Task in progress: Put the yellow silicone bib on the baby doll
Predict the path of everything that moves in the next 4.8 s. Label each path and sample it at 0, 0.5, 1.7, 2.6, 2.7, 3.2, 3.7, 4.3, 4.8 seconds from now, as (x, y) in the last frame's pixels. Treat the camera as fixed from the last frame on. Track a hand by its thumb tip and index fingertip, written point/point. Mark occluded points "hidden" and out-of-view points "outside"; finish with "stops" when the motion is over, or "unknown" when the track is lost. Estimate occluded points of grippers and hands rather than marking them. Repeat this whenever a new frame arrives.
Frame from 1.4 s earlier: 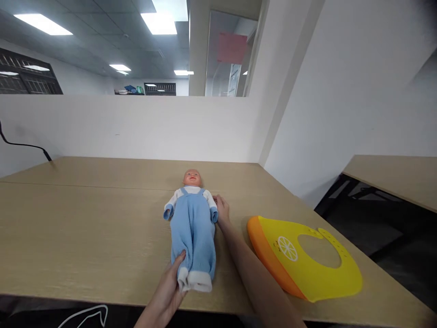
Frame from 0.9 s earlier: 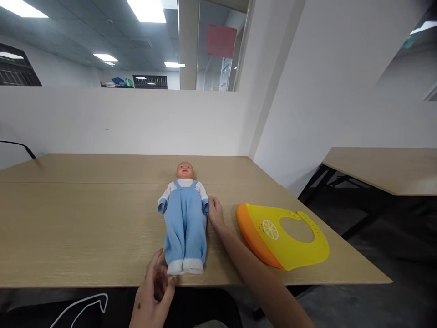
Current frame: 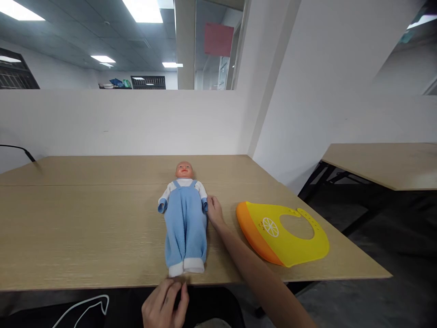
left hand: (179, 282)/(182, 282) (182, 269)/(179, 268) (180, 277)/(187, 269) (178, 266)/(185, 255) (177, 265)/(184, 255) (177, 266)/(183, 257) (177, 263)/(181, 252) stops
right hand: (209, 197)/(205, 200) (208, 197)/(205, 201) (196, 266)/(185, 252) (195, 265)/(188, 259) (195, 264)/(188, 258) (195, 266)/(188, 259) (196, 265)/(188, 259) (196, 265)/(188, 260) (196, 264)/(185, 257)

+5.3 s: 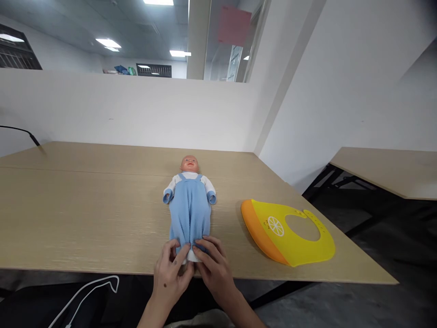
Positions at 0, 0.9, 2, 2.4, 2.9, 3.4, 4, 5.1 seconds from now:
left hand: (186, 258)/(190, 245) (179, 259)/(181, 245) (182, 258)/(186, 245) (182, 257)/(187, 244) (181, 264)/(186, 259) (180, 267)/(188, 262) (181, 266)/(190, 258) (178, 265)/(184, 252)

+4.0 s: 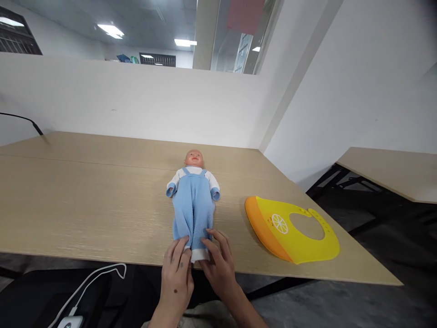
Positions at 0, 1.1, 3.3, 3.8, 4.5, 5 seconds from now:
yellow silicone bib: (287, 227) (287, 227) (287, 227) (285, 227) (279, 213) (221, 219)
left hand: (184, 259)/(194, 251) (181, 257)/(188, 246) (172, 195)/(179, 185) (171, 193)/(166, 184) (166, 192)/(169, 190) (163, 205)/(176, 212)

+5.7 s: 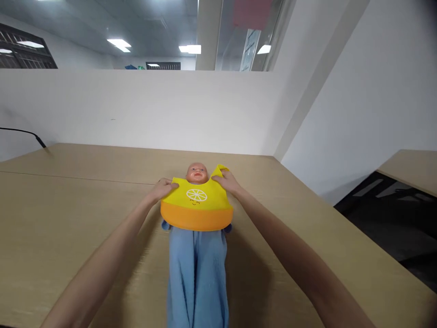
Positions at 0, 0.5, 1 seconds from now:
left hand: (179, 185)/(177, 188) (179, 181)/(178, 181) (184, 178)/(181, 180)

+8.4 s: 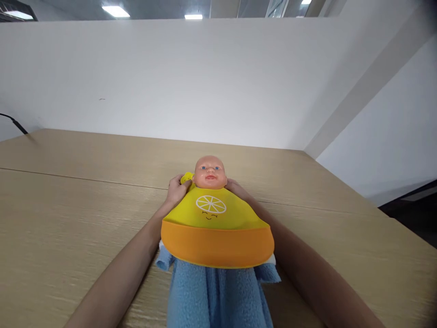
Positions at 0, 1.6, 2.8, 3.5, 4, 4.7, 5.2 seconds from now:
left hand: (192, 180)/(192, 178) (186, 176)/(189, 180) (189, 184)/(190, 183) (193, 181)/(188, 184) (187, 182)/(191, 181) (186, 199)/(192, 189) (183, 197)/(188, 195)

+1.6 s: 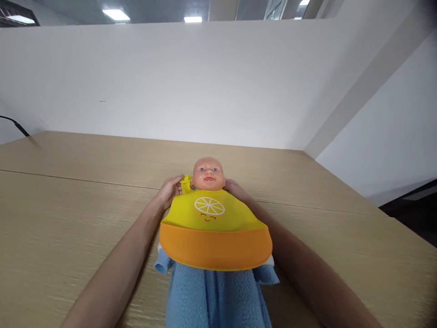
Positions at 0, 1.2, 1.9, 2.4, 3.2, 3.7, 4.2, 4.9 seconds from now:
left hand: (186, 177)/(189, 181) (189, 185)/(189, 184) (192, 182)/(188, 185) (187, 183)/(191, 183) (186, 200)/(191, 190) (182, 198)/(188, 196) (177, 202)/(178, 194) (158, 269)/(163, 247)

